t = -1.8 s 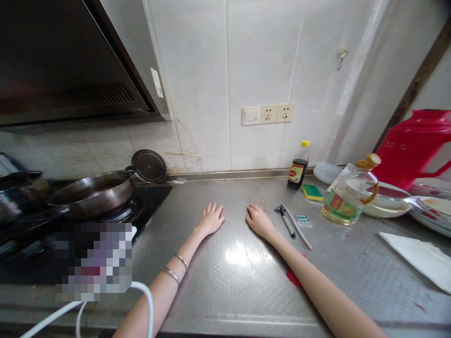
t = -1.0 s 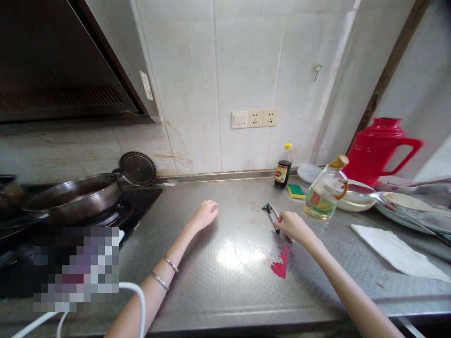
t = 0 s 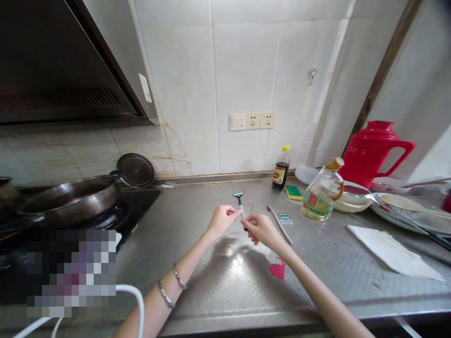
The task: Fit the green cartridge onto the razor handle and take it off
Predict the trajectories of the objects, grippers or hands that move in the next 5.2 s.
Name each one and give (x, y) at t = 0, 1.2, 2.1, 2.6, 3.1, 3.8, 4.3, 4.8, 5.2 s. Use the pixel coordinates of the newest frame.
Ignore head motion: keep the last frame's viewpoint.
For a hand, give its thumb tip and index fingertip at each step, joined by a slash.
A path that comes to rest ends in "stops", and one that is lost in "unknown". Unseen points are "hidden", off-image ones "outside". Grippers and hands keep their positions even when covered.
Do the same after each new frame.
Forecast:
silver and black razor handle: (242, 212) (211, 220) (211, 216) stops
green razor cartridge: (238, 194) (210, 206) hidden hidden hidden hidden hidden (213, 206) (213, 206)
white toothbrush: (280, 224) (279, 224) (260, 212) (235, 217) (229, 219) (223, 225) (222, 219) stops
clear pack of green cartridges: (285, 218) (285, 218) (285, 218) (285, 218) (285, 218) (285, 218) (285, 216) (284, 215) (245, 211)
left hand: (241, 211)/(239, 218) (211, 216)/(209, 222) (220, 207)/(217, 213) (236, 207)/(231, 214) (230, 213)/(226, 219) (222, 215)/(221, 213) (213, 204)/(210, 208) (205, 209)/(202, 215) (204, 209)/(202, 215)
right hand: (241, 221)/(246, 228) (279, 222)/(284, 227) (261, 218)/(268, 226) (234, 221)/(237, 229) (231, 221)/(233, 229) (276, 204)/(273, 205) (288, 223)/(281, 210) (287, 222)/(282, 211) (248, 217)/(244, 203)

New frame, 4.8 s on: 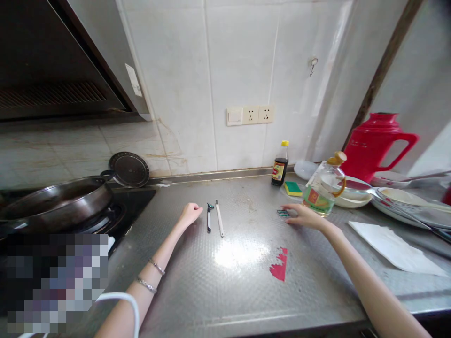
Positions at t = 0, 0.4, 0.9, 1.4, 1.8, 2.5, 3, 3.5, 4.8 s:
silver and black razor handle: (209, 220) (209, 220) (209, 220) (209, 220) (209, 220) (209, 220) (209, 220) (209, 220) (203, 209)
green razor cartridge: (211, 206) (211, 206) (211, 206) (211, 206) (211, 206) (211, 206) (211, 206) (211, 206) (205, 198)
clear pack of green cartridges: (283, 213) (244, 210) (230, 211) stops
left hand: (202, 209)/(199, 215) (201, 209)/(199, 215) (198, 211)/(197, 216) (200, 211)/(199, 217) (213, 213)/(210, 218) (223, 224)/(220, 225) (215, 212)/(214, 214) (195, 212)/(194, 214) (207, 213)/(204, 218)
right hand: (287, 220)/(281, 208) (246, 216)/(242, 202) (233, 218)/(229, 201) (233, 218)/(231, 197) (234, 218)/(231, 198) (235, 219)/(232, 198) (254, 204)/(251, 204) (256, 206)/(251, 205) (256, 203)/(250, 197)

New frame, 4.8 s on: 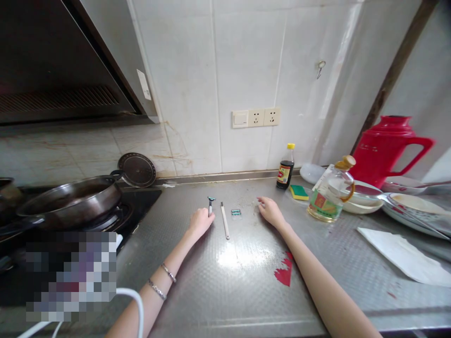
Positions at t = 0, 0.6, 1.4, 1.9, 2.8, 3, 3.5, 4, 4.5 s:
silver and black razor handle: (210, 210) (230, 212) (243, 216) (242, 218) (243, 218) (247, 215) (245, 215) (237, 209) (233, 210)
green razor cartridge: (211, 199) (231, 192) (238, 199) (236, 204) (218, 208) (215, 208) (208, 218) stops
left hand: (212, 214)/(209, 219) (231, 213)/(232, 220) (227, 191)/(241, 195) (230, 194)/(244, 198) unknown
right hand: (261, 205)/(256, 199) (232, 207)/(227, 207) (239, 205)/(237, 215) (238, 206)/(238, 222) (239, 204)/(239, 219) (243, 202)/(242, 216) (242, 203)/(238, 214) (236, 205)/(234, 204) (235, 207)/(233, 204)

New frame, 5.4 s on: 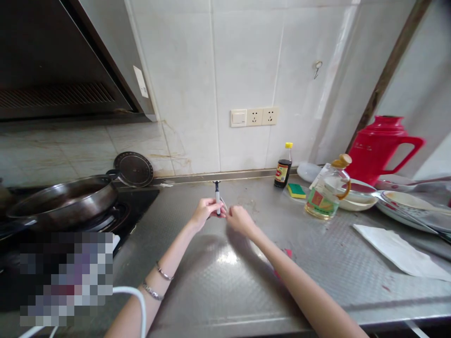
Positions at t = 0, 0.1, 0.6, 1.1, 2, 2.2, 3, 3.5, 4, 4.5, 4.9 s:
silver and black razor handle: (218, 199) (218, 200) (230, 211) stops
white toothbrush: (225, 207) (234, 198) (256, 200) (251, 204) (250, 203) (250, 202) (245, 203) (245, 200) (247, 200) (249, 195) (241, 193)
left hand: (224, 204)/(223, 209) (224, 205)/(224, 209) (235, 219)/(233, 216) (234, 220)/(233, 217) (234, 218)/(233, 215) (234, 218)/(232, 216) (232, 219)/(232, 216) (232, 219)/(232, 215) (232, 220)/(232, 217) (235, 216)/(233, 216) (233, 215)/(231, 216)
right hand: (227, 213)/(229, 218) (236, 205)/(236, 209) (265, 206)/(259, 202) (262, 209)/(256, 205) (261, 208)/(255, 205) (260, 208)/(254, 205) (257, 207)/(250, 204) (257, 206)/(250, 202) (257, 207)/(250, 203) (258, 202)/(252, 198) (248, 195)/(243, 193)

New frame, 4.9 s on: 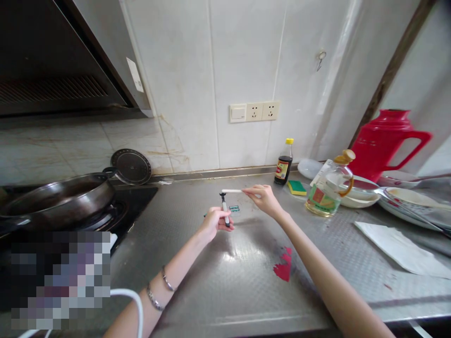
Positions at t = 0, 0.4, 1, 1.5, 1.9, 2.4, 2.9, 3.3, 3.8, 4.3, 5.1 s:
white toothbrush: (238, 191) (239, 189) (239, 189) (242, 191) (249, 185) (239, 202) (236, 210) (236, 209) (235, 214) (233, 213) (238, 199)
right hand: (247, 192)/(242, 191) (247, 192)/(243, 190) (247, 193)/(242, 191) (250, 194)/(245, 192) (252, 192)/(249, 188) (241, 210)/(236, 216) (238, 216)/(235, 223) (237, 214)/(235, 222) (236, 217)/(233, 225) (233, 217)/(231, 225) (240, 204)/(236, 211)

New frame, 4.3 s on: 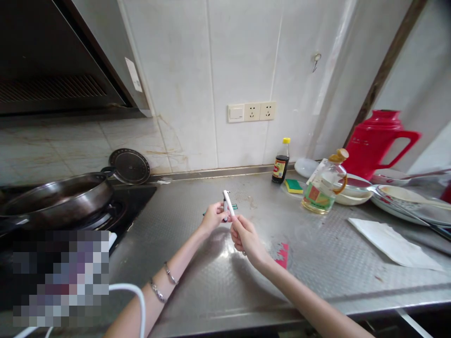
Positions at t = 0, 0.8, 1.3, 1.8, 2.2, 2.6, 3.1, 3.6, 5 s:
white toothbrush: (232, 210) (236, 198) (236, 200) (239, 200) (240, 205) (243, 207) (243, 201) (239, 209) (245, 194)
left hand: (232, 214)/(230, 209) (226, 210)/(221, 210) (227, 210)/(223, 210) (231, 209)/(228, 209) (232, 210)/(230, 209) (227, 205)/(228, 206) (226, 210)/(230, 207) (229, 212)/(232, 210) (232, 210)/(231, 209)
right hand: (232, 215)/(230, 222) (239, 202)/(235, 209) (237, 207)/(234, 213) (240, 205)/(238, 210) (239, 211)/(236, 217) (249, 214)/(240, 209) (254, 209)/(244, 203) (252, 212)/(241, 206) (255, 201)/(247, 193)

